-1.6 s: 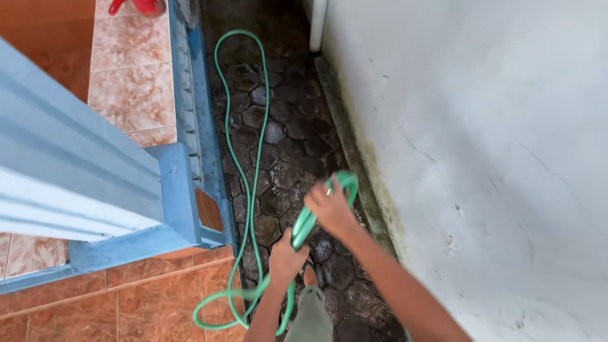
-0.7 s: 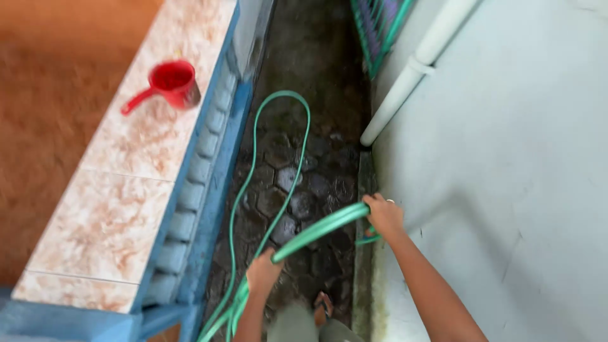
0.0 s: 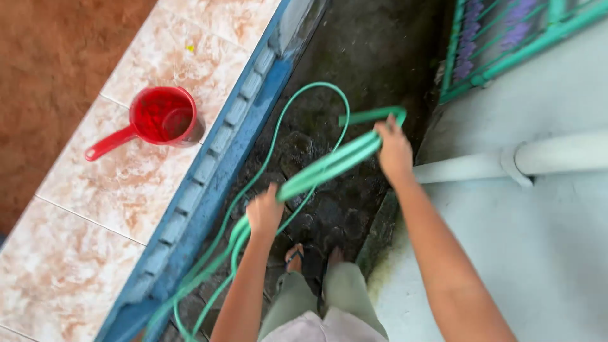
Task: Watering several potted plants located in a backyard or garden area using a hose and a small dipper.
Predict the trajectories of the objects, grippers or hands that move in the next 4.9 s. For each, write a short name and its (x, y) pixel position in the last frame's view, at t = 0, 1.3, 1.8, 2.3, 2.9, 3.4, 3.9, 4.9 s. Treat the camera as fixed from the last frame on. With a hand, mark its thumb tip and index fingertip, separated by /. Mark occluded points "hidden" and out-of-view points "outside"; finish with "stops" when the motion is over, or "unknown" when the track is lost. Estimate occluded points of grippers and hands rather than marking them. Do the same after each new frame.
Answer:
green garden hose: (290, 188) (264, 199) (264, 199) (264, 199) (265, 184) (278, 205) (272, 214) outside
left hand: (278, 203)/(273, 190) (312, 240)/(301, 238) (318, 227)/(313, 230) (315, 191)/(319, 196) (299, 182)/(308, 188) (289, 196)/(297, 190) (294, 191)/(297, 189) outside
right hand: (382, 150)/(374, 134) (318, 182)/(312, 180) (315, 187)/(309, 186) (261, 166)/(252, 163) (267, 155)/(255, 153) (307, 185)/(295, 177) (294, 186)/(289, 181) outside

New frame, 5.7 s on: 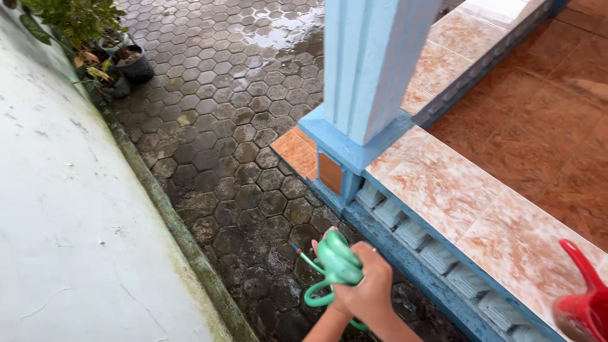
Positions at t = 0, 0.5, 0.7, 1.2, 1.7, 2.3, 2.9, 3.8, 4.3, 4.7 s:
green garden hose: (337, 261) (440, 299) (487, 320) (482, 309) (390, 277) (201, 274) (167, 183) (194, 48) (207, 15) outside
left hand: (327, 248)/(337, 229) (410, 269)/(421, 285) (419, 274)/(430, 272) (476, 315)/(467, 288) (504, 334)/(489, 300) (198, 299)/(123, 227) (111, 136)/(74, 115) (187, 49)/(189, 50) (194, 23)/(204, 28) outside
right hand: (332, 272)/(349, 257) (393, 319)/(425, 278) (442, 337)/(492, 307) outside outside/(413, 323) (327, 249)/(311, 246) (297, 185)/(291, 184) (204, 42)/(199, 30) (200, 1)/outside outside

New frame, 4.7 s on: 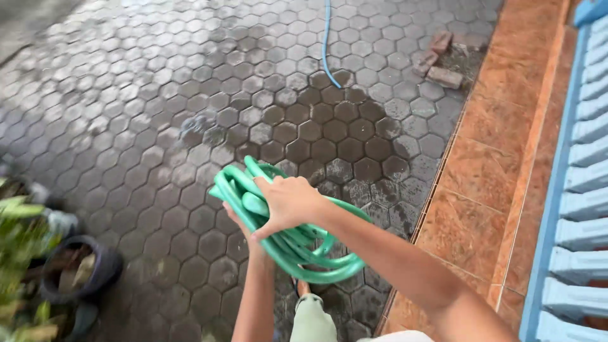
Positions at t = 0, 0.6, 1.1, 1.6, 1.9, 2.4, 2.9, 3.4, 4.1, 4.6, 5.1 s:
green garden hose: (283, 233) (306, 78) outside outside outside outside (363, 57) (367, 78) (372, 72) (371, 76) (373, 67)
blue water hose: (325, 48) (325, 48) (325, 48) (325, 48) (325, 48) (325, 48) (325, 48) (304, 96) (295, 101) (304, 101) (318, 92)
left hand: (226, 210)/(249, 187) (291, 80)/(289, 91) (287, 18)/(307, 24) outside outside outside (345, 83)/(346, 87) (352, 106)/(354, 107) (366, 99)/(369, 101) (366, 101)/(369, 107) (371, 78)/(360, 80)
right hand: (258, 245)/(262, 185) (298, 88)/(309, 72) (296, 31)/(306, 7) outside outside outside (334, 79)/(341, 86) (334, 117)/(329, 123) (327, 94)/(325, 95) (345, 85)/(341, 86) (370, 60)/(362, 63)

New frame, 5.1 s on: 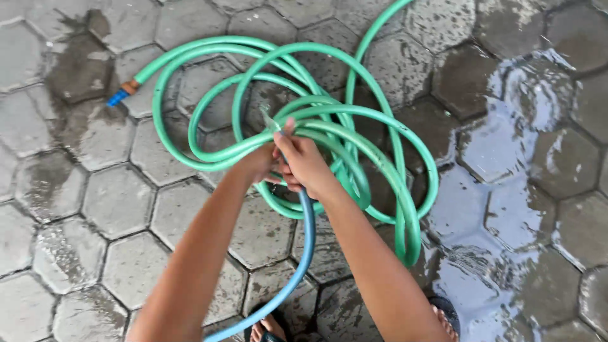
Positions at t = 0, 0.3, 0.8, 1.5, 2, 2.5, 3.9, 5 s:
green garden hose: (295, 123) (288, 130) (288, 130) (302, 143) (305, 143) (310, 142) (230, 209) hidden
blue water hose: (305, 258) (284, 240) (290, 219) (300, 222) (332, 291) (309, 263) outside hidden
left hand: (290, 133)/(289, 163) (281, 167)/(300, 176) (312, 189)/(320, 187) (291, 183)/(275, 199) (279, 171)/(259, 187) (269, 165)/(245, 173) (166, 268)/(187, 240) outside
right hand: (279, 136)/(284, 159) (274, 108)/(271, 116) (299, 81)/(300, 104) (281, 143)/(285, 117) (300, 215)/(300, 191) (284, 180)/(285, 158) outside unknown

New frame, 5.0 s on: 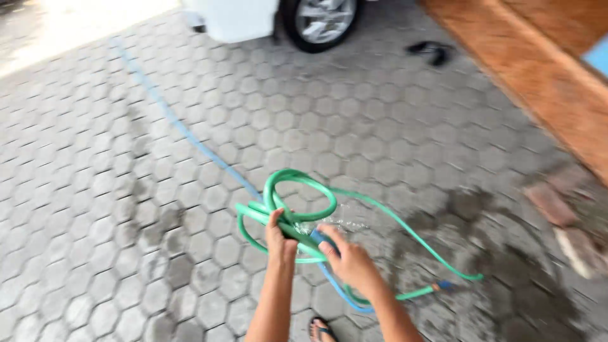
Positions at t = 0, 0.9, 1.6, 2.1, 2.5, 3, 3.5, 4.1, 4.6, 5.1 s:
green garden hose: (295, 223) (168, 151) (187, 98) (255, 124) (449, 136) outside outside (450, 52) outside (275, 15)
blue water hose: (340, 290) (301, 219) (240, 181) (385, 208) outside hidden outside outside outside (328, 29)
left hand: (275, 210)/(279, 210) (168, 138)/(172, 142) (177, 87)/(183, 91) (253, 101)/(255, 103) (446, 100)/(442, 105) outside outside (444, 31)/(440, 41) outside (273, 18)/(272, 19)
right hand: (324, 243)/(326, 229) (259, 186)/(274, 190) (224, 132)/(237, 144) (302, 123)/(323, 135) outside outside outside (578, 134)/(582, 157) outside (292, 29)/(291, 37)

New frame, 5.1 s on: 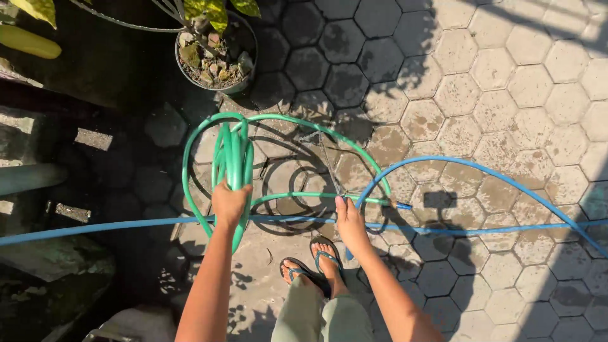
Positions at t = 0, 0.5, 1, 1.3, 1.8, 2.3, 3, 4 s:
green garden hose: (233, 166) (214, 129) (237, 156) (235, 147) (241, 163) (242, 163) (254, 168) (254, 168)
blue water hose: (437, 159) (300, 147) (273, 181) (287, 190) (282, 199) (274, 195) (296, 198) (336, 183)
left hand: (250, 188)/(241, 182) (210, 146)/(199, 137) (233, 172)/(229, 162) (238, 177)/(238, 165) (198, 159)/(202, 151) (203, 159)/(200, 152) (272, 177)/(271, 176) (305, 160)/(296, 148)
right hand: (340, 200)/(339, 206) (240, 161)/(239, 170) (222, 158)/(227, 161) (219, 160)/(224, 165) (227, 159)/(231, 171) (219, 159)/(221, 172) (320, 161)/(317, 165) (314, 168)/(314, 160)

